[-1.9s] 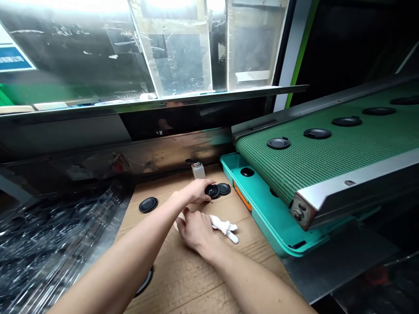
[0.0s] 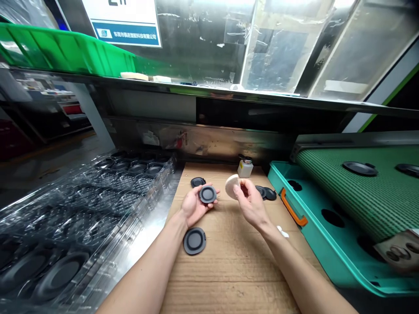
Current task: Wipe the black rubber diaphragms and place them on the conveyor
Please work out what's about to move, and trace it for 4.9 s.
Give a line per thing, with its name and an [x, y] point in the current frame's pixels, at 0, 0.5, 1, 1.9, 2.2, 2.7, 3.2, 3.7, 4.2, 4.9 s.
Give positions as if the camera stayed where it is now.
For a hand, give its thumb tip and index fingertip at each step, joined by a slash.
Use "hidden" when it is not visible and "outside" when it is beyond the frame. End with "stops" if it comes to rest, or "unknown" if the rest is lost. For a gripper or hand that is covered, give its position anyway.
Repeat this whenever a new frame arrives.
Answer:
black rubber diaphragm: [208, 194] [208, 202] [211, 201] [208, 202] [215, 198] [212, 199] [214, 200] [212, 205] [213, 200] [213, 200]
cream half-round sponge pad: [232, 186] [212, 195] [218, 193] [215, 199] [211, 206] [224, 200] [222, 191] [218, 198] [224, 202] [219, 209]
left hand: [203, 184]/[211, 182] [208, 185]/[220, 190] [211, 190]/[221, 190] [211, 191]/[220, 192] [210, 191]/[219, 192] [209, 190]/[218, 191] [213, 191]/[222, 192] [215, 191]/[223, 192] [212, 190]/[221, 192] [216, 192]/[222, 194]
right hand: [236, 185]/[233, 185] [216, 201]/[215, 192] [216, 202]/[216, 190] [216, 207]/[213, 196] [215, 208]/[212, 198] [223, 206]/[226, 191] [221, 200]/[222, 190] [222, 199]/[221, 193] [225, 199]/[226, 196] [222, 203]/[221, 203]

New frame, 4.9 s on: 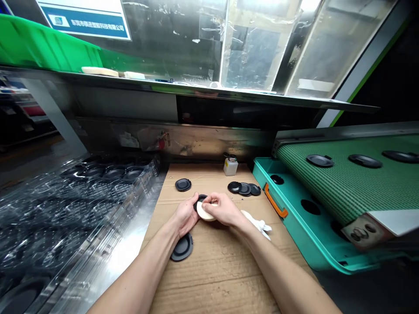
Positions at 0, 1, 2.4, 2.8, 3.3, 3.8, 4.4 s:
black rubber diaphragm: [200, 202] [198, 204] [195, 193] [198, 200] [204, 206] [203, 204] [196, 200]
cream half-round sponge pad: [205, 211] [204, 199] [216, 202] [212, 203] [215, 215] [216, 193] [212, 209]
left hand: [202, 194]/[208, 195] [199, 194]/[207, 195] [187, 185]/[204, 185] [192, 185]/[209, 191] [201, 189]/[214, 202] [199, 189]/[211, 200] [193, 187]/[206, 193]
right hand: [208, 205]/[208, 205] [207, 198]/[211, 198] [219, 199]/[220, 197] [215, 197]/[214, 194] [212, 210]/[209, 211] [219, 192]/[218, 190] [213, 203]/[214, 202]

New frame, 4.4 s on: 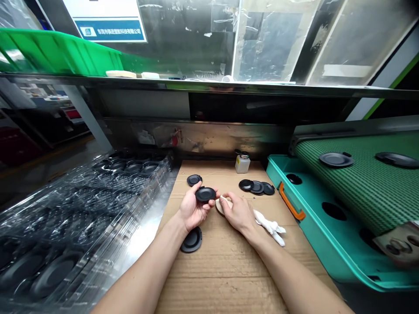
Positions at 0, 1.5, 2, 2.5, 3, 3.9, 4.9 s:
cream half-round sponge pad: [221, 205] [235, 209] stops
white twisted cloth: [270, 227] [244, 162] [236, 152] [197, 180] [193, 196] [196, 200] [204, 188]
left hand: [203, 182]/[216, 189] [205, 186]/[213, 187] [204, 185]/[212, 188] [199, 185]/[208, 184] [203, 187]/[212, 187] stops
right hand: [223, 199]/[223, 198] [249, 167]/[248, 166] [245, 155]/[243, 156] [217, 179]/[215, 180] [203, 206]/[199, 206] [204, 206]/[201, 208] [210, 199]/[204, 193]

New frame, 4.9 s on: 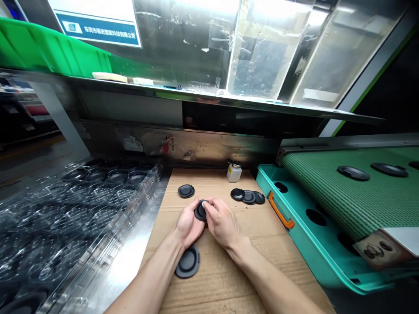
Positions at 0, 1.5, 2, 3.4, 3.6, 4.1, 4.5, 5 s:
cream half-round sponge pad: [228, 220] [228, 220] [228, 220] [228, 220] [228, 220] [228, 220] [219, 204] [205, 199]
white twisted cloth: [204, 203] [206, 210] [206, 204] [203, 214] [202, 208] [233, 211] [263, 225] [263, 225]
left hand: [202, 198]/[211, 198] [197, 196]/[207, 196] [199, 197]/[209, 197] [199, 197]/[208, 197] [200, 198]/[209, 197] [190, 195]/[199, 193] [190, 195]/[200, 194] [196, 195]/[206, 195]
right hand: [206, 211]/[199, 205] [205, 216]/[200, 215] [207, 213]/[203, 208] [206, 217]/[203, 219] [209, 214]/[205, 215] [229, 212]/[229, 216] [216, 216]/[214, 205] [205, 219]/[200, 208]

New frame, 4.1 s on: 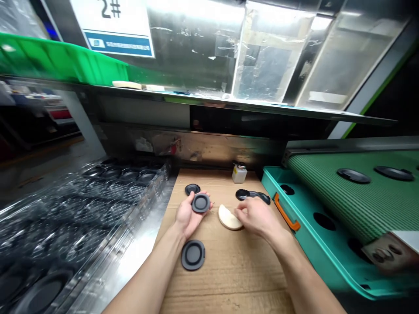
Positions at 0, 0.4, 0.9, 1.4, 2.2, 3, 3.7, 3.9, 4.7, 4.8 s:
black rubber diaphragm: [200, 203] [200, 204] [202, 206] [207, 207] [202, 208] [200, 196] [200, 196] [201, 196] [217, 205] [219, 206]
cream half-round sponge pad: [228, 218] [220, 205] [209, 200] [231, 191] [210, 203] [222, 206] [221, 206] [221, 206] hidden hidden
white twisted cloth: [236, 210] [266, 224] stops
left hand: [195, 193]/[204, 192] [195, 194]/[204, 193] [201, 194]/[211, 194] [203, 194]/[213, 194] [205, 194]/[216, 192] [193, 191]/[204, 186] [196, 191]/[210, 187] [196, 190]/[209, 188] [228, 211]/[213, 184] [231, 214]/[214, 184]
right hand: [233, 210]/[233, 214] [220, 215]/[218, 204] [209, 216]/[205, 206] [227, 201]/[227, 189] [211, 207]/[212, 193] [221, 208]/[224, 200] [221, 208]/[224, 200] [221, 208]/[223, 200] [220, 213]/[218, 206] [220, 215]/[218, 207]

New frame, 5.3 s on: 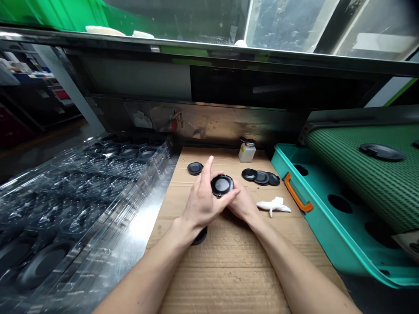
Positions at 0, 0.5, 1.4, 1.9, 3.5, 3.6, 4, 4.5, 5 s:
black rubber diaphragm: [222, 185] [218, 205] [222, 209] [213, 197] hidden hidden [185, 238] stops
black rubber diaphragm: [381, 153] [381, 153] [381, 153] [381, 153] [372, 147] [365, 144] [241, 158] [206, 180] [213, 184]
cream half-round sponge pad: hidden [227, 191] [227, 191] [227, 191] hidden hidden [235, 187] [217, 180] [207, 189]
white twisted cloth: [274, 205] [255, 203] [227, 198] [240, 194] [271, 216] stops
left hand: [235, 191]/[215, 159] [222, 181]/[229, 201] [227, 188]/[231, 207] [222, 181]/[220, 194] [412, 144]/[372, 140] [409, 149]/[378, 145] [253, 154]/[249, 148] [207, 172]/[216, 172] [205, 176]/[215, 177]

